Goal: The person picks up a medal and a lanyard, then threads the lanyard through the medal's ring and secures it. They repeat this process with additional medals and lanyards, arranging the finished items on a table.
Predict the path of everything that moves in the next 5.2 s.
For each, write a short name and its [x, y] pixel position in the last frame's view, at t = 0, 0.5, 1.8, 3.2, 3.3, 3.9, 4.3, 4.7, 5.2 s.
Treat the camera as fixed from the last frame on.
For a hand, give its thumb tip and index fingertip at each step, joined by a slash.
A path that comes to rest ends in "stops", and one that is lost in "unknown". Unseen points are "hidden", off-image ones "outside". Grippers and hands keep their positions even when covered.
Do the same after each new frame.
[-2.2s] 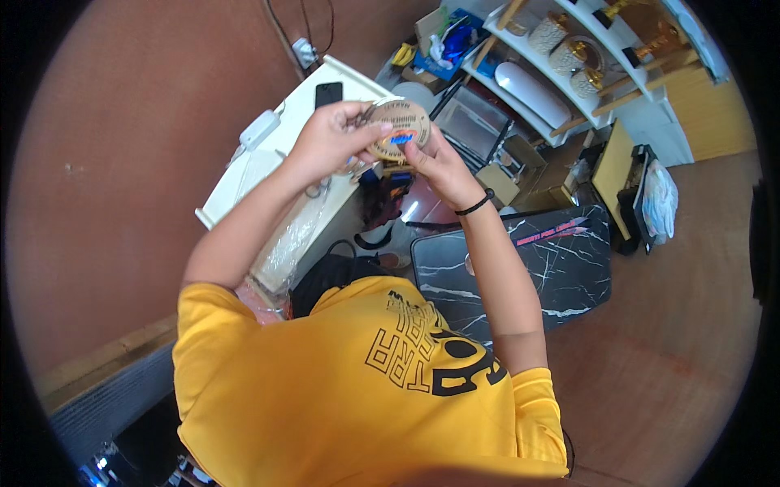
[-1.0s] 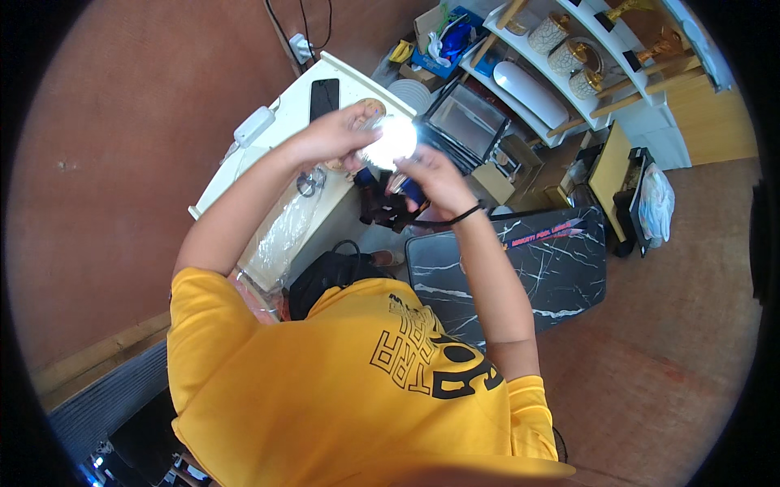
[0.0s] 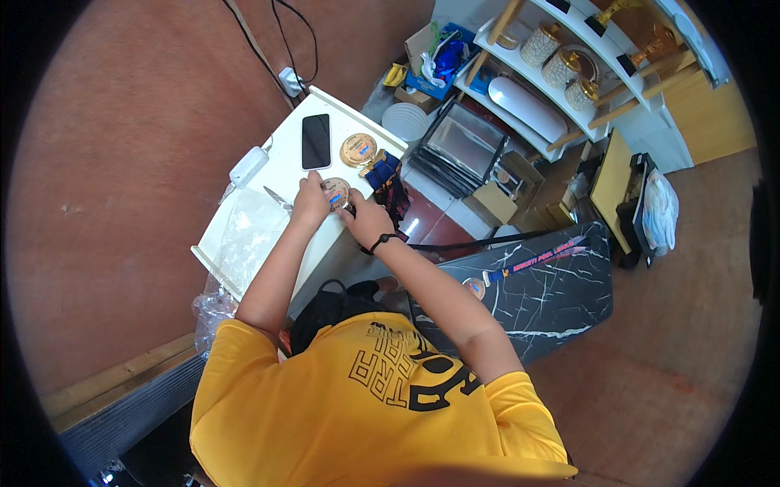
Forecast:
bronze medal with patterned lanyard: [502, 274] [502, 274] [445, 320] [328, 311] [335, 293] [346, 184] [338, 187] stops
left hand: [327, 191]/[319, 185] [323, 186]/[316, 176] [439, 315]/[436, 308] [292, 375]/[291, 357] [289, 375]/[288, 358] [290, 361]/[285, 346] [287, 358]/[285, 344] [284, 357]/[282, 343] [294, 343]/[294, 329]
right hand: [341, 212]/[352, 193] [444, 270]/[459, 261] [447, 321]/[457, 304] [347, 316]/[346, 308] [352, 296]/[352, 289] [351, 186]/[358, 173] [342, 189]/[358, 179] [351, 178]/[369, 180] [363, 237]/[382, 205]

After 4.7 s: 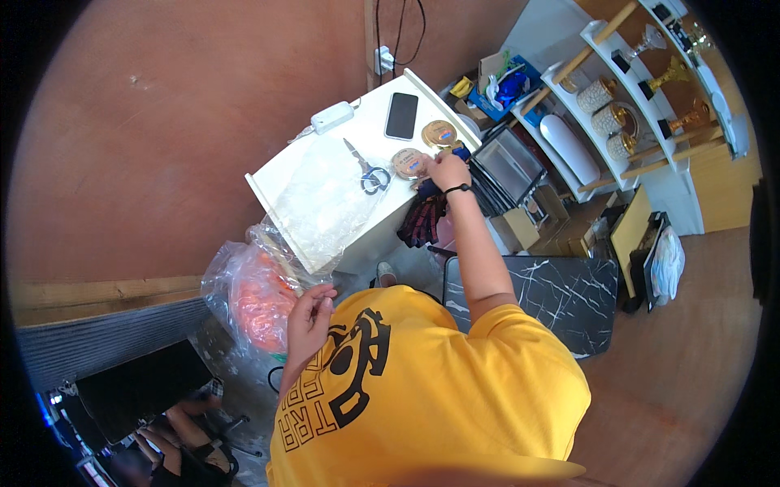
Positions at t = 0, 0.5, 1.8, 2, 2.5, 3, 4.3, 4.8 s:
bunch of bronze medals with lanyards: [427, 201] [428, 196] [425, 193] [424, 193] [431, 191] [422, 210] [544, 383] [549, 357]
left hand: [328, 301]/[329, 287] [343, 290]/[345, 277] [353, 283]/[356, 271] [347, 286]/[350, 274] [335, 298]/[336, 286] [316, 331]/[318, 318] [514, 367]/[558, 336] [536, 327]/[545, 337]
right hand: [426, 157]/[439, 164] [417, 215]/[439, 193] [405, 214]/[430, 188] [404, 209]/[418, 193] [418, 214]/[426, 210] [423, 175]/[432, 177] [525, 374]/[524, 363] [528, 363]/[528, 356]

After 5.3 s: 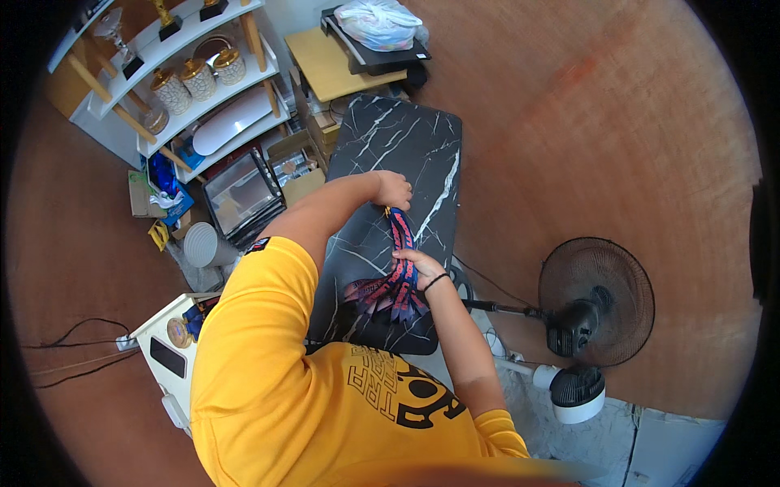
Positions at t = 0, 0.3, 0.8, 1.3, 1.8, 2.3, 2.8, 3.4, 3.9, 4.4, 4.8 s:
bronze medal with patterned lanyard: hidden hidden hidden hidden hidden hidden hidden hidden hidden [428, 303] [408, 309]
bronze medal with patterned lanyard: hidden hidden hidden hidden [366, 313] [361, 299] [355, 292] [408, 270] [373, 246] [367, 359] [342, 368]
bunch of bronze medals with lanyards: [401, 241] [399, 252] [389, 272] [384, 276] [391, 275] [393, 269] [391, 271] [396, 304] stops
left hand: [393, 206]/[399, 206] [395, 220]/[397, 219] [387, 246]/[400, 244] [359, 334]/[346, 333] [343, 337]/[338, 338] [331, 349]/[322, 347] [351, 346]/[339, 324] [405, 308]/[411, 297] [388, 5]/[396, 2] [245, 342]/[317, 169] [184, 393]/[207, 220]
right hand: [394, 254]/[394, 256] [389, 266]/[389, 267] [381, 285]/[379, 287] [386, 275]/[380, 274] [387, 279]/[382, 279] [396, 298]/[408, 282] [410, 309]/[416, 305] [446, 239]/[424, 227] [422, 339]/[429, 325] [445, 319]/[452, 310] [412, 332]/[421, 323]

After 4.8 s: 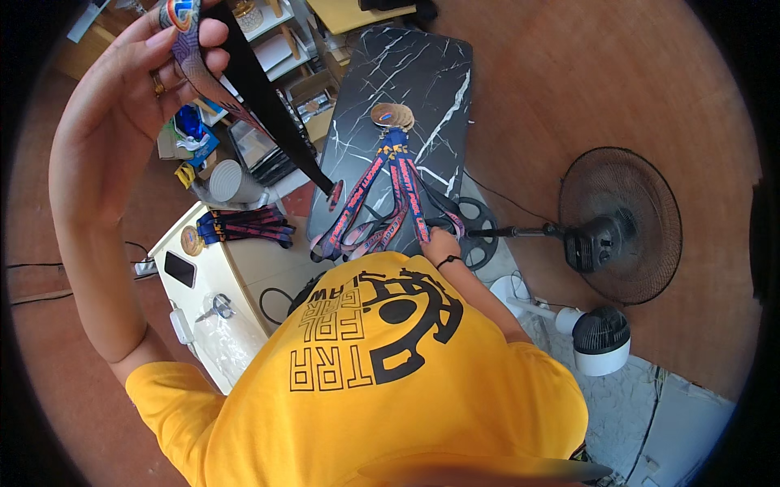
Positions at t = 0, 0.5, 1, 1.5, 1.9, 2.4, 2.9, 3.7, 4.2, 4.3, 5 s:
bronze medal with patterned lanyard: [420, 219] [427, 137] [416, 60] [369, 91] [366, 85] [365, 87] [368, 85] [425, 93] [392, 124] [395, 125] [364, 129]
bronze medal with patterned lanyard: [280, 128] [270, 140] [247, 104] [287, 95] [324, 94] [338, 95] [341, 95] [347, 118] [343, 137] stops
left hand: [153, 36]/[206, 3] [152, 41]/[216, 1] outside outside outside outside outside outside outside outside outside/[422, 20]
right hand: [424, 244]/[434, 235] [470, 132]/[462, 102] outside outside outside [367, 3]/outside outside outside [415, 46]/outside [417, 47]/outside [392, 66]/outside

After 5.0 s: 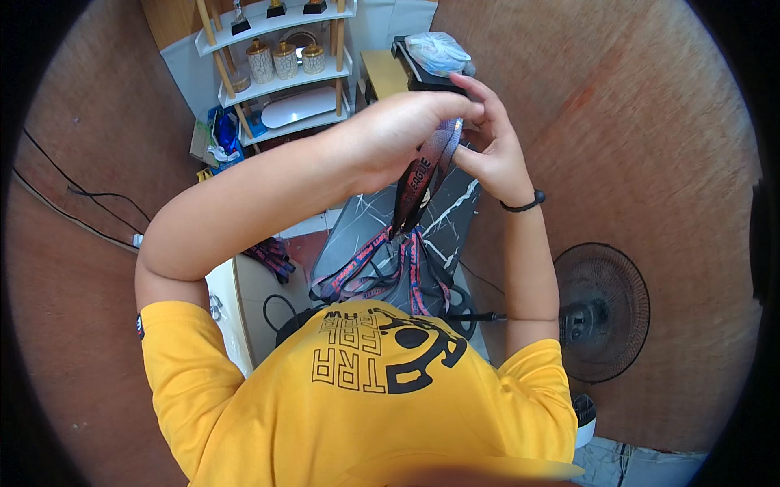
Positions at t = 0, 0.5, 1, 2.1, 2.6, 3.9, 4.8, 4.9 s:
bronze medal with patterned lanyard: [429, 180] [419, 178] [407, 165] [396, 190] [407, 218] [355, 204] [334, 203] [333, 201]
bronze medal with patterned lanyard: [412, 183] [404, 184] [401, 171] [394, 194] [386, 234] [352, 212] [333, 208] [332, 205]
bronze medal with patterned lanyard: hidden hidden hidden hidden hidden [432, 261] [471, 231] [475, 210]
left hand: [481, 106]/[486, 123] [452, 112]/[460, 127] [432, 81]/[452, 107] [448, 102]/[432, 125] [420, 144]/[410, 184] [303, 109]/[309, 163] [305, 127]/[308, 178] [305, 116]/[305, 167]
right hand: [453, 146]/[460, 77] [441, 153]/[448, 86] [428, 146]/[446, 78] [409, 139]/[406, 115] [420, 139]/[409, 95] [447, 279]/[455, 271] [525, 241]/[530, 233] [544, 208]/[550, 203]

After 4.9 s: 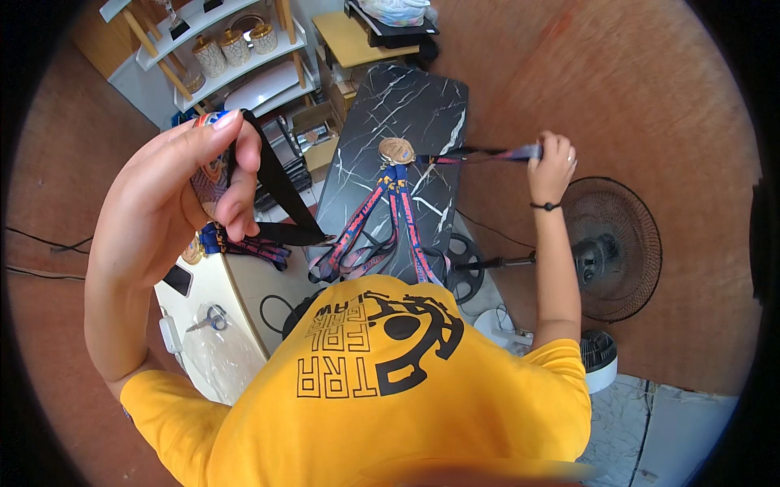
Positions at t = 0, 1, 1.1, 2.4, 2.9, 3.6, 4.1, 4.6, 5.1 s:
bronze medal with patterned lanyard: [283, 195] [293, 177] [295, 176] [312, 166] [308, 153] [339, 161] [342, 171] [348, 172] [357, 170]
bronze medal with patterned lanyard: [283, 201] [293, 177] [295, 176] [312, 166] [308, 153] [339, 161] [342, 171] [348, 172] [357, 170]
bronze medal with patterned lanyard: [463, 156] [512, 139] [514, 139] [472, 142] [447, 169] [393, 150] [389, 149] [397, 150] [397, 152]
left hand: [223, 106]/[241, 164] [280, 15]/[285, 57] [284, 11]/[291, 52] [323, 12]/[342, 49] [326, 6]/[341, 45] [367, 7]/[388, 54] [371, 28]/[395, 69] [388, 32]/[408, 68] [394, 33]/[416, 68]
right hand: [537, 144]/[543, 138] [577, 61]/[569, 39] [575, 70]/[572, 45] [532, 55]/[538, 53] [468, 81]/[473, 88] [404, 111]/[401, 51] [395, 109]/[396, 44] [400, 107]/[399, 44] [404, 104]/[402, 45]

